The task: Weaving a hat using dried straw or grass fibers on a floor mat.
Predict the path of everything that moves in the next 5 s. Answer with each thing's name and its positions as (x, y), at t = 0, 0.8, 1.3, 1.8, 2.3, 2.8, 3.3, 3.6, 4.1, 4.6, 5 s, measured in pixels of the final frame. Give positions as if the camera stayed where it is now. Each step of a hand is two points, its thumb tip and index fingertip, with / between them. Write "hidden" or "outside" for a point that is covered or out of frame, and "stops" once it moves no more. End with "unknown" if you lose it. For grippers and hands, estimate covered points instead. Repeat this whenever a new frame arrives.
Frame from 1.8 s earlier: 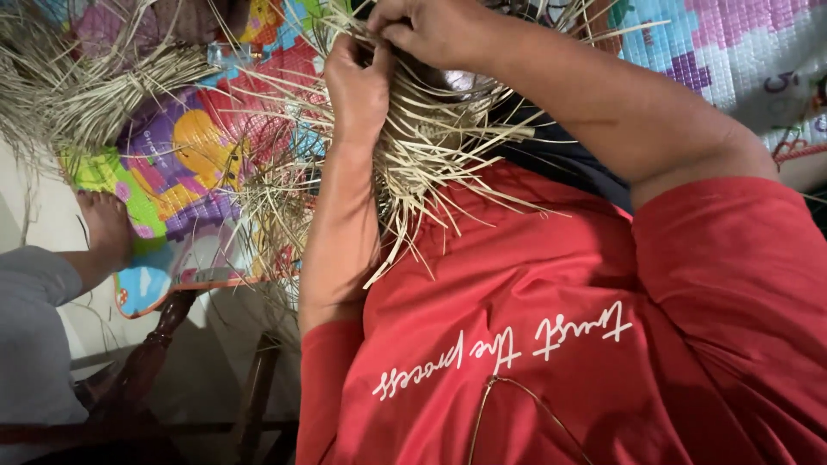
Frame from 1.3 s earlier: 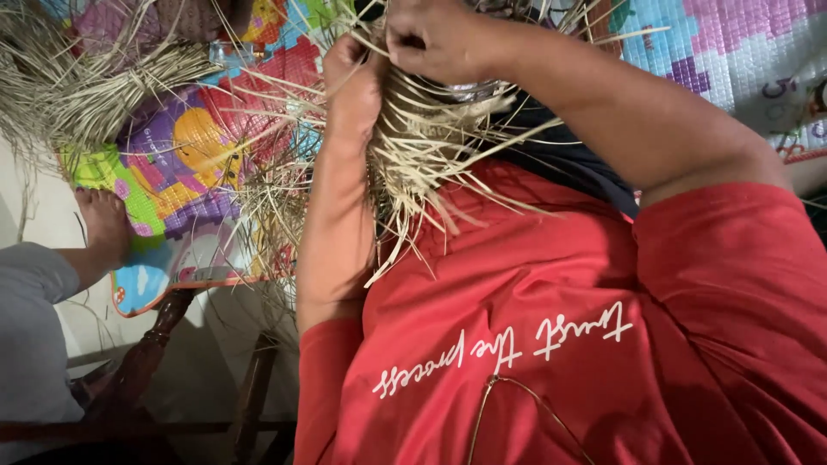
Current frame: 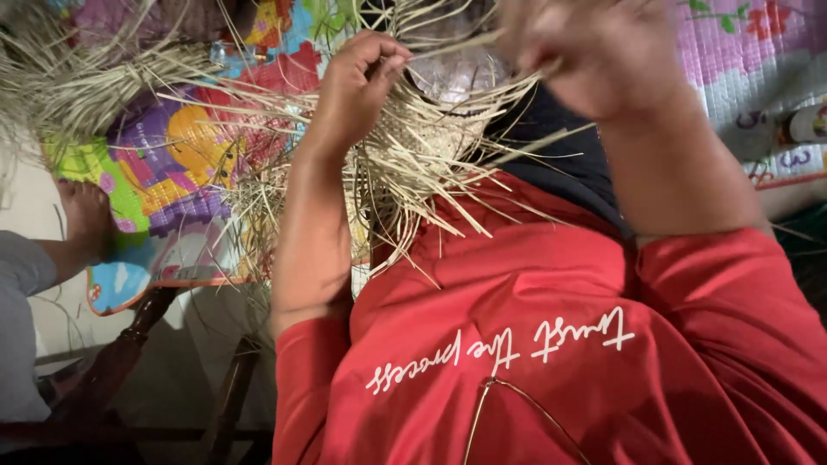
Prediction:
partly woven straw hat: (433, 114) (447, 115) (456, 108) (444, 119) (430, 126) (410, 119) (400, 139) (422, 118) (428, 121) (425, 122) (434, 116)
left hand: (399, 58)/(407, 62) (410, 64)/(412, 54) (420, 58)/(422, 66) (410, 56)/(414, 57) (379, 87)/(374, 79) (334, 150)/(329, 141) (364, 149)/(365, 158) (390, 137)/(381, 138) (379, 139)/(384, 146) (291, 83)/(257, 73) (380, 106)/(373, 99)
right hand: (528, 38)/(534, 47) (432, 50)/(437, 39) unknown

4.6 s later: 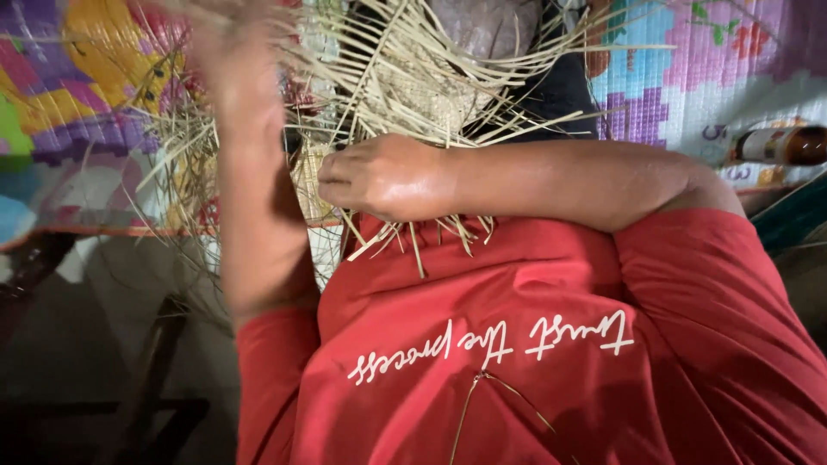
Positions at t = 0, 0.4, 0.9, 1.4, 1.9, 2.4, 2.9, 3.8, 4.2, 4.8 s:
partly woven straw hat: (426, 84) (437, 80) (437, 84) (437, 83) (433, 81) (431, 81) (432, 81) (437, 73) (443, 67) (450, 69)
left hand: outside (388, 52)/(382, 42) (384, 22)/(372, 28) (397, 29)/(389, 27) (369, 24)/(353, 35) (353, 15)/(339, 14) (365, 27)/(362, 26) (387, 43)/(385, 40) (391, 44)/(384, 53) (387, 45)/(388, 56)
right hand: (356, 195)/(332, 187) (354, 192)/(349, 188) (339, 184)/(338, 177) (343, 170)/(348, 169) (340, 170)/(343, 165) (347, 168)/(349, 166) (345, 168)/(350, 165) (348, 171)/(353, 168) (343, 154)/(360, 171) (364, 173)/(379, 180)

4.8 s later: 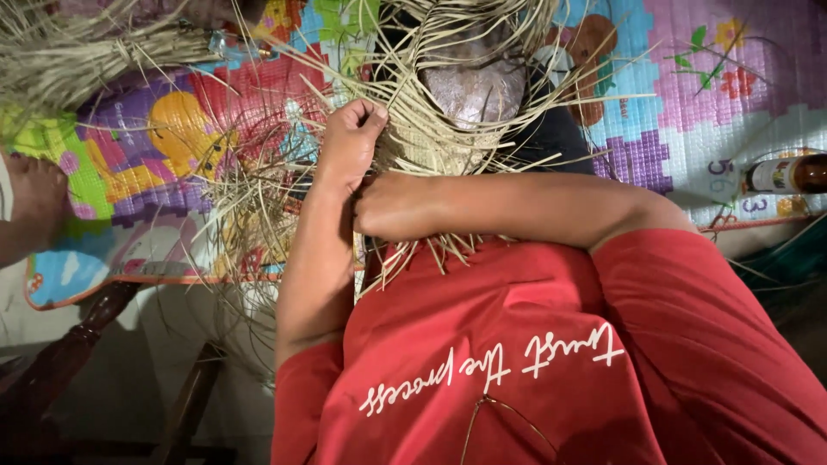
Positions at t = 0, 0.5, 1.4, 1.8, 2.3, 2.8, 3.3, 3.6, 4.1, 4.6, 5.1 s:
left hand: (385, 113)/(386, 123) (384, 100)/(381, 113) (383, 98)/(393, 100) (382, 98)/(390, 105) (383, 97)/(389, 101) (389, 98)/(391, 102) (392, 99)/(394, 102) (394, 98)/(394, 104) (395, 98)/(393, 104) (385, 96)/(385, 97) (384, 93)/(385, 100)
right hand: (368, 222)/(382, 227) (386, 86)/(388, 84) (424, 124)/(413, 115) (425, 129)/(416, 120) (428, 127)/(423, 119) (411, 98)/(411, 105) (424, 116)/(445, 100) (438, 105)/(440, 105) (427, 92)/(425, 91) (370, 86)/(363, 82) (385, 76)/(392, 87)

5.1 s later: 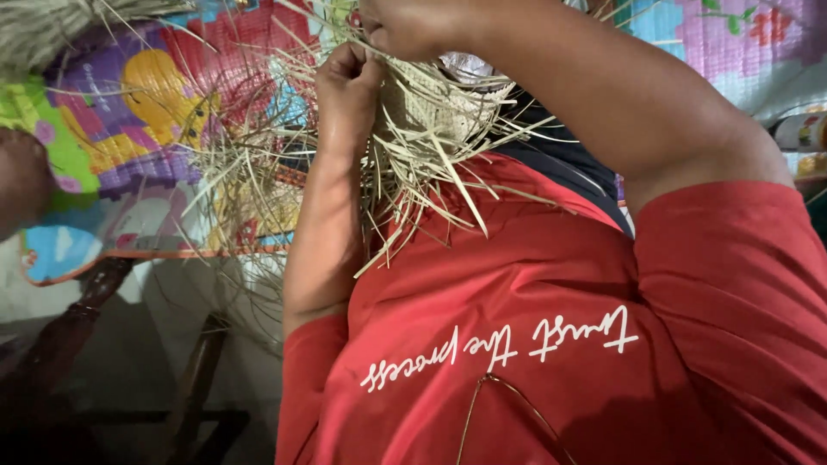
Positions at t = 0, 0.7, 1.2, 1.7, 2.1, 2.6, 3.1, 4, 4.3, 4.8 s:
right hand: (380, 40)/(388, 52) (373, 47)/(372, 44) (389, 43)/(392, 43) (380, 53)/(381, 48) (382, 55)/(384, 52) (377, 52)/(391, 56) (405, 61)/(404, 62) (410, 81)/(426, 77) (409, 70)/(413, 68) (416, 80)/(426, 75)

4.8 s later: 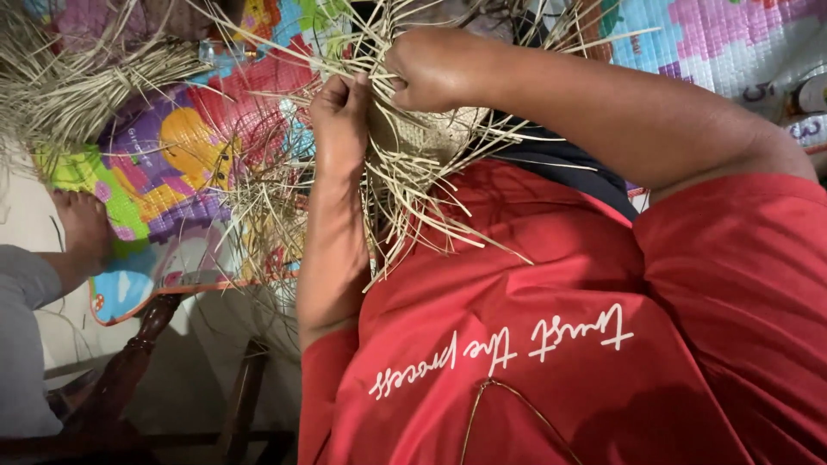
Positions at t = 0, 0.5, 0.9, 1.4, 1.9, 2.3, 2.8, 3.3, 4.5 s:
partly woven straw hat: (420, 123) (424, 111) (423, 101) (428, 109) (427, 106) (419, 117) stops
left hand: (364, 78)/(367, 103) (365, 80)/(367, 97) (369, 79)/(371, 92) (373, 78)/(374, 86) (374, 77)/(375, 88) (363, 80)/(363, 91) (366, 80)/(371, 94) (367, 82)/(370, 88) (366, 79)/(378, 82)
right hand: (409, 97)/(418, 91) (376, 76)/(371, 83) (351, 60)/(359, 65) (375, 71)/(373, 70) (371, 72)/(369, 64) (376, 71)/(379, 79) (407, 90)/(416, 90) (307, 45)/(294, 31) (383, 78)/(386, 64)

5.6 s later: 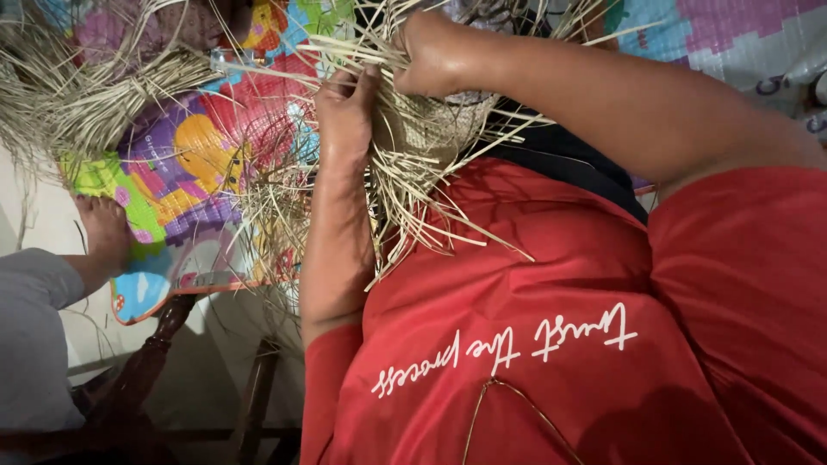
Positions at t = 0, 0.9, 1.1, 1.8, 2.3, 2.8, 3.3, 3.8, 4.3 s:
right hand: (408, 83)/(412, 79) (374, 58)/(381, 50) (367, 61)/(371, 59) (404, 77)/(428, 80) (405, 81)/(410, 82) (409, 63)/(412, 63) (405, 75)/(417, 80) (344, 51)/(336, 29) (367, 55)/(361, 24)

